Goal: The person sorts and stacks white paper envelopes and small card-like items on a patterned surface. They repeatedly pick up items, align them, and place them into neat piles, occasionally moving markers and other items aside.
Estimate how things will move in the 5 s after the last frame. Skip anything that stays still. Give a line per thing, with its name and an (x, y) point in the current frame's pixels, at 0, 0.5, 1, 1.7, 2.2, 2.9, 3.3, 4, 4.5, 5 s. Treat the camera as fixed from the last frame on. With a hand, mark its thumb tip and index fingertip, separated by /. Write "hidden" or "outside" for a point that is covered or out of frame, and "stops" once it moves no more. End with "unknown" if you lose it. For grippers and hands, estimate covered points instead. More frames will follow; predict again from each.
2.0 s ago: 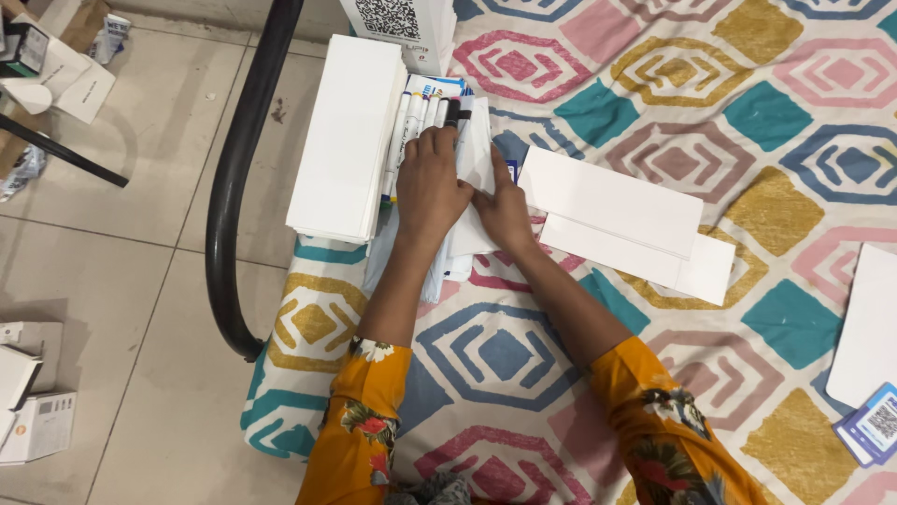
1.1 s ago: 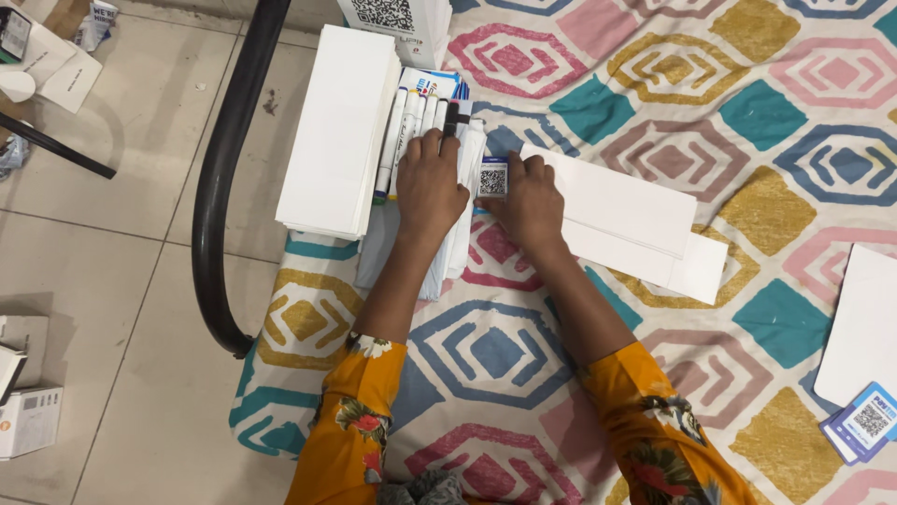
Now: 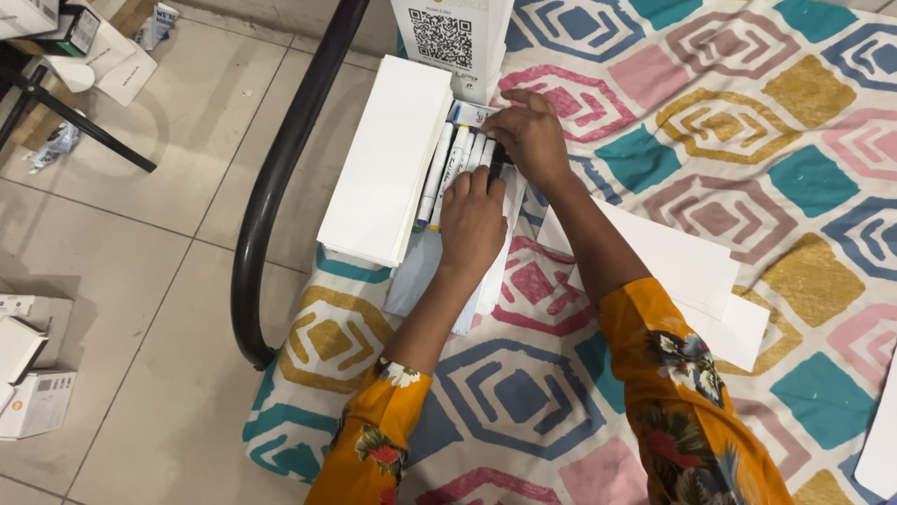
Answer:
small blue QR code card: (476, 116) (511, 117) (510, 124) hidden hidden hidden hidden hidden hidden hidden
long white envelope: (656, 257) (656, 257) (656, 257) (635, 255) (646, 260) (660, 246) (646, 244) (647, 212) (637, 220) (636, 223)
left hand: (499, 214)/(498, 190) (499, 214)/(497, 187) (498, 212)/(497, 188) (516, 215)/(506, 185) (573, 248)/(567, 212) (571, 221)/(550, 171) (624, 281)/(633, 195) (622, 291)/(626, 172) stops
right hand: (494, 132)/(488, 126) (506, 131)/(514, 101) (520, 129)/(517, 107) (626, 300)/(647, 229) (629, 302)/(645, 225) (630, 277)/(662, 198) (640, 297)/(622, 217) (592, 313)/(601, 200) (594, 309)/(594, 206) (589, 308)/(588, 209)

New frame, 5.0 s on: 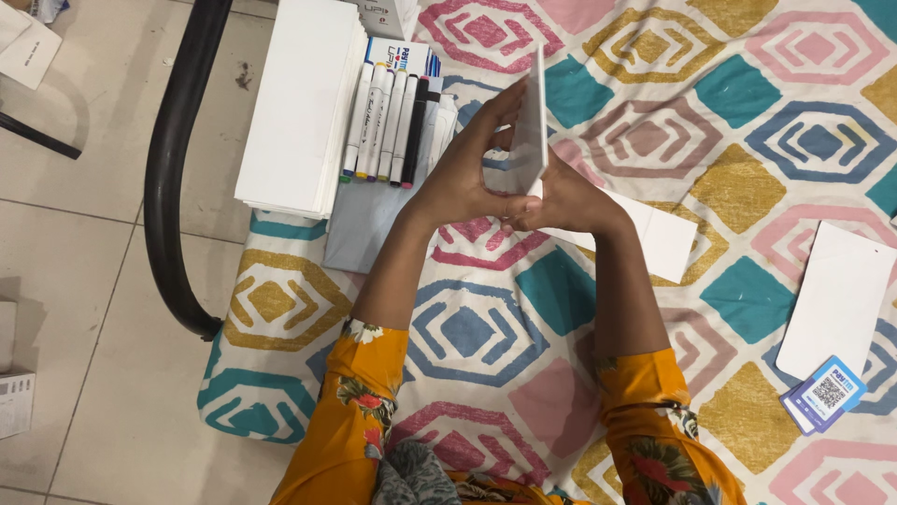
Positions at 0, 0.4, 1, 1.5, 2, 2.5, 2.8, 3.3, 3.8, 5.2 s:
long white envelope: (530, 129) (523, 133) (504, 132) (486, 118) (386, 136) (310, 115) (306, 109) (303, 111) (295, 108) (295, 108)
long white envelope: (638, 233) (638, 233) (638, 233) (638, 233) (638, 233) (638, 233) (638, 233) (638, 233) (611, 227) (568, 148)
left hand: (537, 206)/(519, 82) (528, 202)/(513, 83) (514, 195)/(494, 77) (500, 171)/(480, 63) (286, 105)/(265, 75) (255, 129)/(260, 124) (271, 139)/(258, 121) (269, 143)/(256, 121) (423, 107)/(412, 71) (530, 153)/(537, 120)
right hand: (512, 229)/(501, 130) (513, 230)/(493, 136) (507, 227)/(483, 125) (487, 228)/(483, 121) (418, 157)/(430, 120) (338, 147)/(369, 113) (327, 156)/(356, 119) (415, 197)/(412, 143) (543, 233)/(542, 160) (615, 121)/(643, 115)

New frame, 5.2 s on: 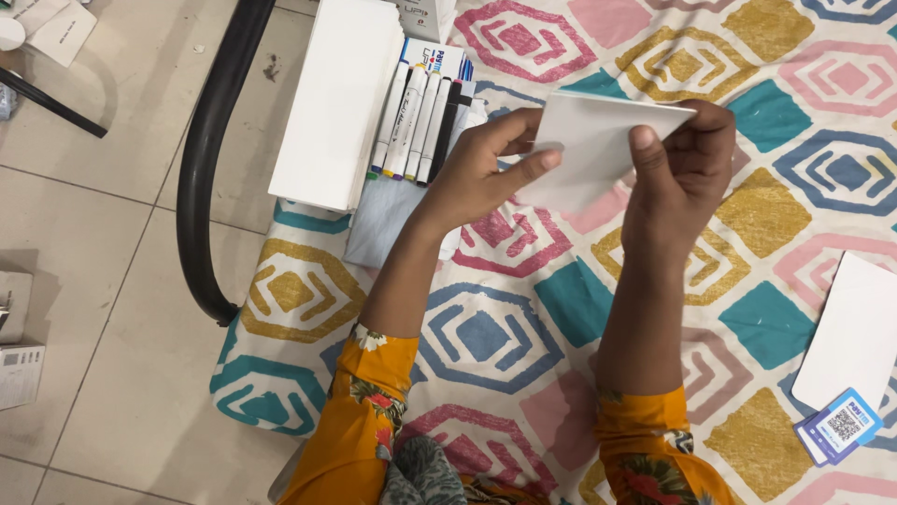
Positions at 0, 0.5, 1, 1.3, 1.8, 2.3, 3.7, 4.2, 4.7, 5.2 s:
long white envelope: (596, 147) (545, 109) (460, 122) (417, 132) (339, 101) stops
pale blue envelope bundle: (383, 217) (383, 217) (383, 217) (383, 217) (383, 217) (383, 217) (383, 217) (352, 199) (372, 192) (378, 194)
left hand: (552, 156)/(560, 124) (512, 120)/(516, 97) (439, 98)/(421, 51) (342, 92)/(307, 53) (303, 108)/(290, 99) (317, 116)/(296, 101) (330, 115)/(291, 113) (328, 115)/(292, 114) stops
right hand: (639, 129)/(668, 124) (552, 130)/(566, 110) (485, 155)/(516, 98) (437, 140)/(461, 94) (356, 139)/(386, 87) (355, 142)/(379, 97) (358, 183)/(370, 152) (371, 271)/(354, 249) (373, 259)/(359, 234) (387, 281)/(365, 241)

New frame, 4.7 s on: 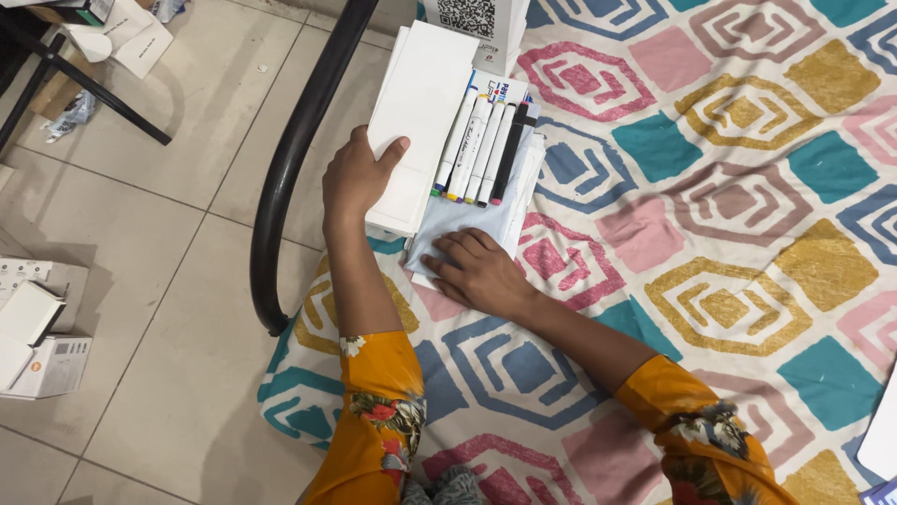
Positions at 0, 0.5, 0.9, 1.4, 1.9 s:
right hand: (437, 283)/(426, 258) (450, 306)/(432, 264) (454, 291)/(446, 251) (511, 246)/(521, 223) (512, 245)/(519, 211)

